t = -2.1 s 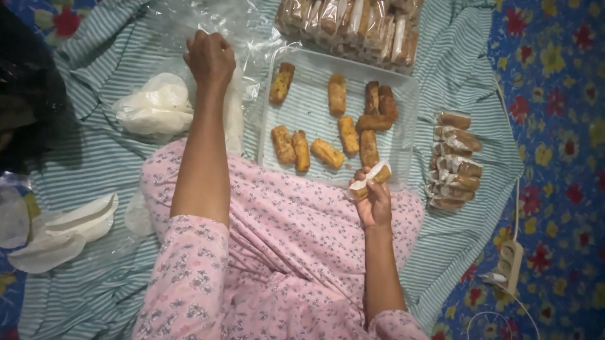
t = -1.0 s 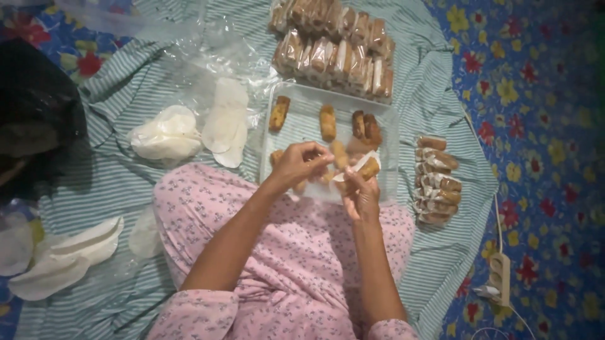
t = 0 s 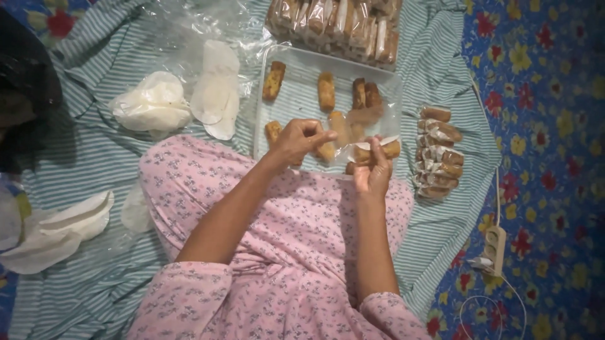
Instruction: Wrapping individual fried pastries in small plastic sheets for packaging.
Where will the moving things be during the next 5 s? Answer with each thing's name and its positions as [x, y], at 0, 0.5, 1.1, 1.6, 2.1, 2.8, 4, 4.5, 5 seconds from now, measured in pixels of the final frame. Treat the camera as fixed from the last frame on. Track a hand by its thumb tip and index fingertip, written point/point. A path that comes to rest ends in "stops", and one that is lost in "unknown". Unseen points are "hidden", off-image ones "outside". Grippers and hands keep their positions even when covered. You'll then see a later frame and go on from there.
fried pastry in white paper liner: [376, 150] [376, 153] [372, 156] [360, 167] [333, 169] [336, 169] [338, 169] stops
small clear plastic sheet: [359, 129] [353, 134] [350, 137] [344, 124] [328, 132] [324, 143] [323, 145] [323, 144] [355, 114]
left hand: [336, 139]/[323, 145] [331, 141]/[333, 133] [332, 142]/[328, 135] [322, 130]/[316, 122] [316, 135]/[309, 113] [316, 141]/[317, 134] [312, 140]/[315, 129] [306, 141]/[315, 138] [324, 136]/[345, 120]
right hand: [377, 141]/[381, 139] [376, 144]/[381, 142] [371, 147]/[376, 145] [363, 156]/[362, 154] [335, 163]/[334, 157] [337, 164]/[337, 159] [343, 163]/[340, 155] stops

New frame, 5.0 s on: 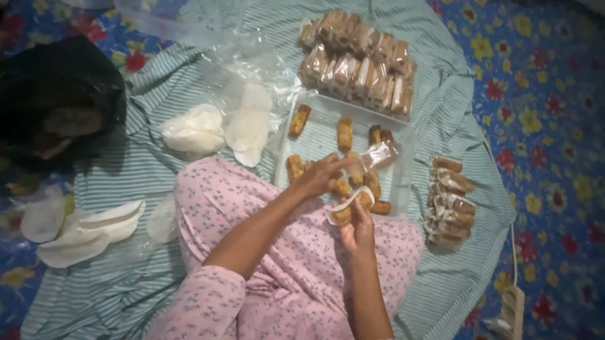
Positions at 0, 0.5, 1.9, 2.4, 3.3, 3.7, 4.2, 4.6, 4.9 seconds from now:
fried pastry in white paper liner: [352, 207] [352, 208] [359, 198] [356, 194] [356, 192] stops
small clear plastic sheet: [369, 161] [368, 161] [367, 175] [367, 177] [369, 174] stops
left hand: [338, 178]/[359, 165] [337, 179]/[356, 168] [354, 207]/[353, 194] [351, 208]/[351, 187] [348, 205]/[350, 190] [351, 209]/[351, 189] [347, 210]/[350, 190] [346, 205]/[350, 187] [348, 204]/[350, 186]
right hand: [356, 202]/[353, 197] [357, 203]/[354, 196] [379, 193]/[364, 185] [378, 191]/[361, 181] [386, 185]/[355, 172] [386, 184]/[349, 174] [380, 183]/[352, 177] stops

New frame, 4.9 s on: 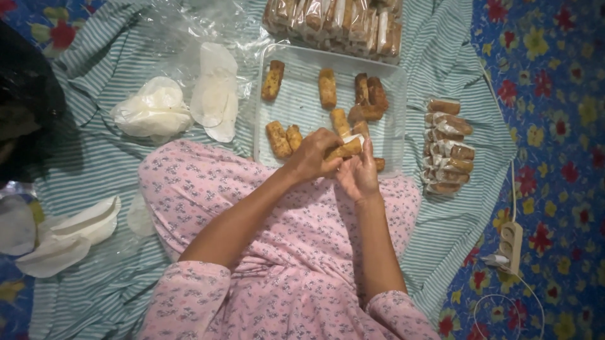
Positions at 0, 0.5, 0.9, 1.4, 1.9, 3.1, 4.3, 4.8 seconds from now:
fried pastry in white paper liner: [344, 149] [319, 112] [309, 102] [310, 106] [320, 124] [328, 132] [337, 126] [346, 139]
small clear plastic sheet: [357, 127] [350, 131] [350, 131] [346, 131] [354, 125] [364, 122] [371, 123] [385, 134]
left hand: [340, 164]/[341, 145] [321, 127]/[317, 108] [311, 117]/[305, 96] [312, 121]/[306, 102] [318, 136]/[317, 117] [322, 144]/[323, 130] [334, 138]/[334, 124] [340, 150]/[342, 138]
right hand: [374, 136]/[343, 133] [355, 142]/[361, 134] [337, 152]/[345, 143] [319, 150]/[328, 136] [334, 143]/[338, 138] [344, 138]/[347, 133] [382, 151]/[405, 146] [403, 139]/[383, 117]

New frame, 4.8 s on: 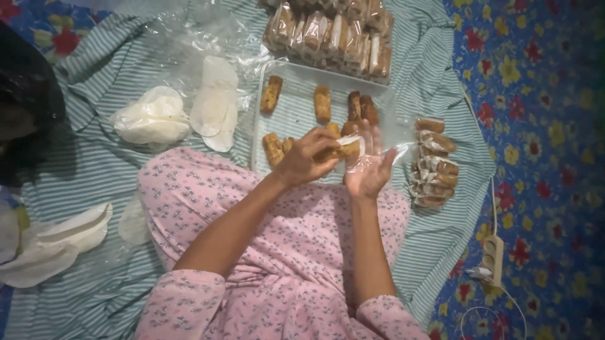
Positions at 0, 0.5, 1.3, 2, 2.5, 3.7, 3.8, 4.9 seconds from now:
fried pastry in white paper liner: [342, 148] [343, 151] [346, 151] [354, 150] [360, 146] [359, 146] [359, 145] [363, 137]
small clear plastic sheet: [378, 144] [376, 143] [375, 144] [382, 145] [381, 141] [377, 135] [377, 135] [378, 128]
right hand: [395, 149]/[376, 128] [384, 148]/[368, 128] [364, 146]/[366, 132] [376, 145]/[371, 132] [373, 145]/[367, 132] [376, 141]/[361, 131] [376, 140]/[359, 130] [379, 135]/[364, 119]

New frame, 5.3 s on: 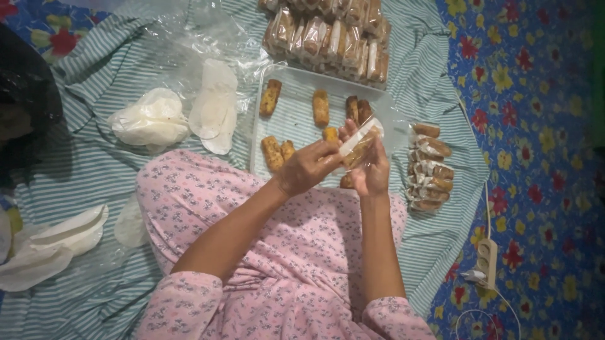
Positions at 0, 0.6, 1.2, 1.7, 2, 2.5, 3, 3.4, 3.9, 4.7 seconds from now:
fried pastry in white paper liner: [360, 143] [357, 142] [357, 141] [357, 144] [355, 145] [354, 144] [352, 143] [358, 146] [356, 152] [326, 178]
small clear plastic sheet: [373, 136] [369, 139] [365, 143] [364, 145] [362, 147] [357, 148] [354, 149] [356, 153] [355, 157] [327, 181]
left hand: [343, 160]/[342, 157] [338, 158]/[340, 156] [335, 154]/[334, 154] [335, 156]/[334, 159] [335, 155]/[330, 159] [336, 157]/[328, 158] [335, 156]/[323, 159] [335, 153]/[326, 159] [341, 185]/[325, 171] [330, 159]/[326, 161]
right hand: [380, 137]/[366, 122] [371, 139]/[356, 131] [362, 141]/[346, 130] [376, 139]/[362, 125] [367, 142]/[359, 129] [354, 143]/[347, 134] [349, 146]/[344, 135] [371, 143]/[356, 133] [377, 143]/[353, 133] [331, 158]/[319, 171]

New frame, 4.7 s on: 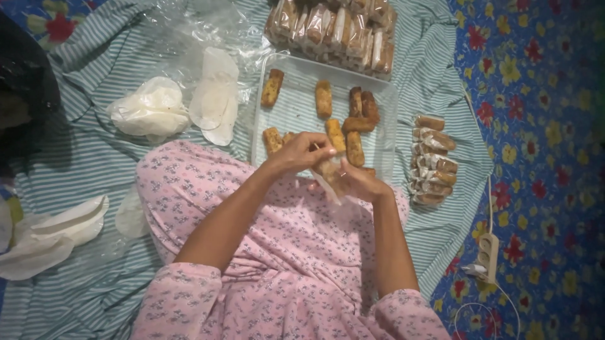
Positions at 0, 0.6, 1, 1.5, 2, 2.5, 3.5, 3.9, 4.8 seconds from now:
fried pastry in white paper liner: [330, 174] [327, 162] [327, 163] [328, 165] [328, 167] [327, 166] [325, 168] [329, 164] [332, 160]
small clear plastic sheet: [331, 177] [329, 163] [328, 164] [329, 166] [328, 168] [328, 167] [327, 170] [332, 168] [336, 168]
left hand: [334, 155]/[330, 157] [322, 136]/[319, 140] [321, 134]/[316, 140] [321, 135]/[315, 142] [323, 141]/[316, 148] [318, 141]/[312, 147] [315, 145]/[311, 142] [310, 152]/[326, 139] [324, 161]/[326, 142]
right hand: [336, 154]/[323, 167] [346, 161]/[346, 160] [350, 159]/[354, 164] [350, 157]/[359, 165] [350, 159]/[360, 164] [350, 162]/[360, 167] [338, 172]/[333, 160] [343, 172]/[338, 162] [356, 164]/[344, 162]

